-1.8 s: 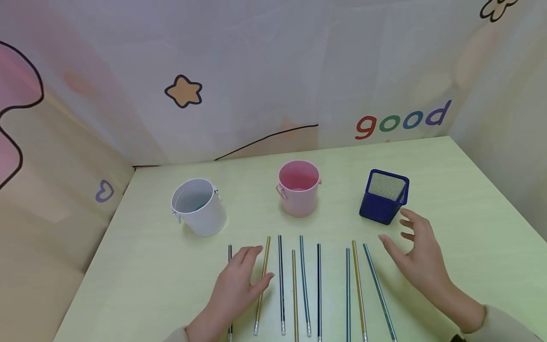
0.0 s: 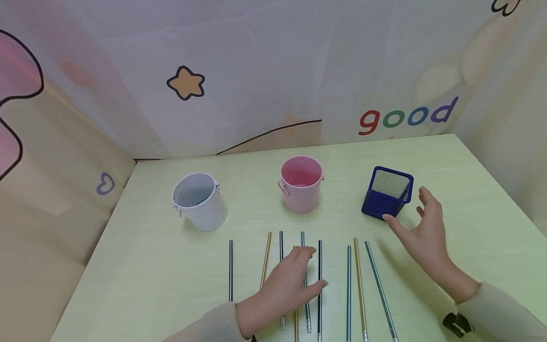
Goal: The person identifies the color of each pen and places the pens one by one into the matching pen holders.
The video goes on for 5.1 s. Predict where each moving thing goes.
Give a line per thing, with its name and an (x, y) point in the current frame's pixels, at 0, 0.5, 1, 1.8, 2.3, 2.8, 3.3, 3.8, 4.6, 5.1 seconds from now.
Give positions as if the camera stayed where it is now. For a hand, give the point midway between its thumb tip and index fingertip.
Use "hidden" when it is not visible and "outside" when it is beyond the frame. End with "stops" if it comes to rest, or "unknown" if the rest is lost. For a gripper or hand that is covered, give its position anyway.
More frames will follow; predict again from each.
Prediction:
teal pencil: (306, 281) (306, 281) (305, 281) (303, 280) (302, 281) (302, 281) (301, 280) (300, 277) (296, 254) (300, 247)
left hand: (320, 259) (314, 258) (310, 257) (304, 264) (302, 264) (301, 266) (301, 266) (300, 265) (297, 247) (304, 236)
right hand: (397, 199) (397, 193) (390, 192) (392, 183) stops

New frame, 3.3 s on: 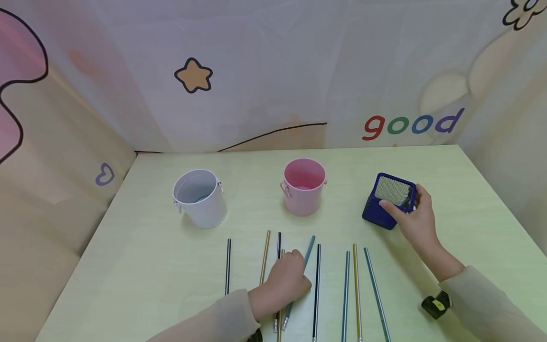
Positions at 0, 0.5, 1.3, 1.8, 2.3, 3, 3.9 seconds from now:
teal pencil: (299, 282) (298, 278) (295, 256) (300, 249) (304, 237) (310, 230) (317, 218)
left hand: (299, 267) (298, 267) (297, 248) (304, 239) (306, 234) (313, 225) (323, 214)

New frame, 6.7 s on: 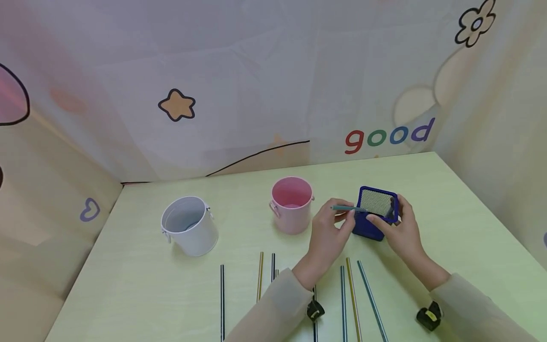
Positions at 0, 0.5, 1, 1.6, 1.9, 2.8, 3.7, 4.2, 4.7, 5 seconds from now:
left hand: (350, 206) (352, 204) (358, 203) (360, 203) (363, 206) (362, 208) (356, 204) (351, 207) (347, 211) (346, 215)

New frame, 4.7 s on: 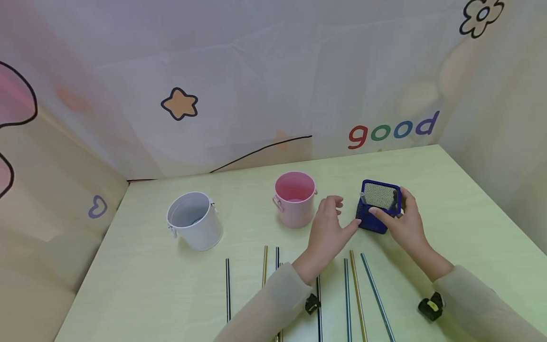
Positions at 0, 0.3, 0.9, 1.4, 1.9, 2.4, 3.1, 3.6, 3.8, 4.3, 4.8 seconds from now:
left hand: (349, 206) (347, 211) (350, 219) (351, 226) (350, 234) (349, 242) (347, 251) (347, 259) (347, 260) (346, 263) (342, 264)

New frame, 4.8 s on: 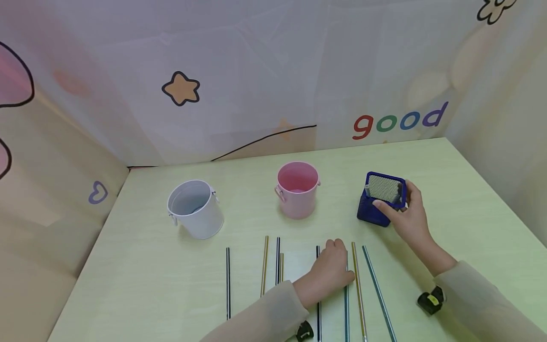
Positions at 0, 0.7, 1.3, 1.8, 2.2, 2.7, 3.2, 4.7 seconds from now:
teal pencil: (346, 298) (340, 297) (338, 297) (336, 296) (336, 295) (333, 292) (334, 290) (346, 293)
left hand: (344, 257) (340, 258) (339, 258) (340, 257) (339, 256) (336, 252) (338, 251) (354, 260)

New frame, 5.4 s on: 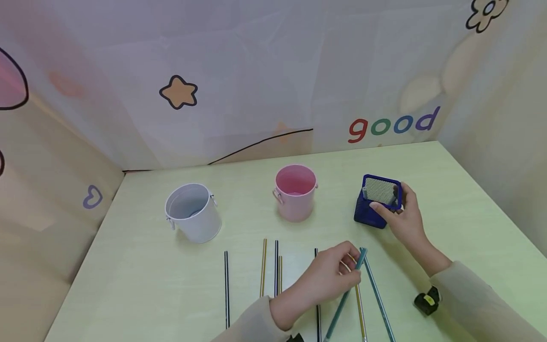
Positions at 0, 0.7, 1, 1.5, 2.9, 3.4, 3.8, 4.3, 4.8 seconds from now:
teal pencil: (345, 294) (350, 283) (351, 276) (350, 265) (354, 248) (352, 238) (353, 231) (353, 222) (352, 209)
left hand: (357, 262) (357, 252) (355, 248) (350, 241) (347, 238) (343, 232) (344, 228) (340, 220) (341, 209)

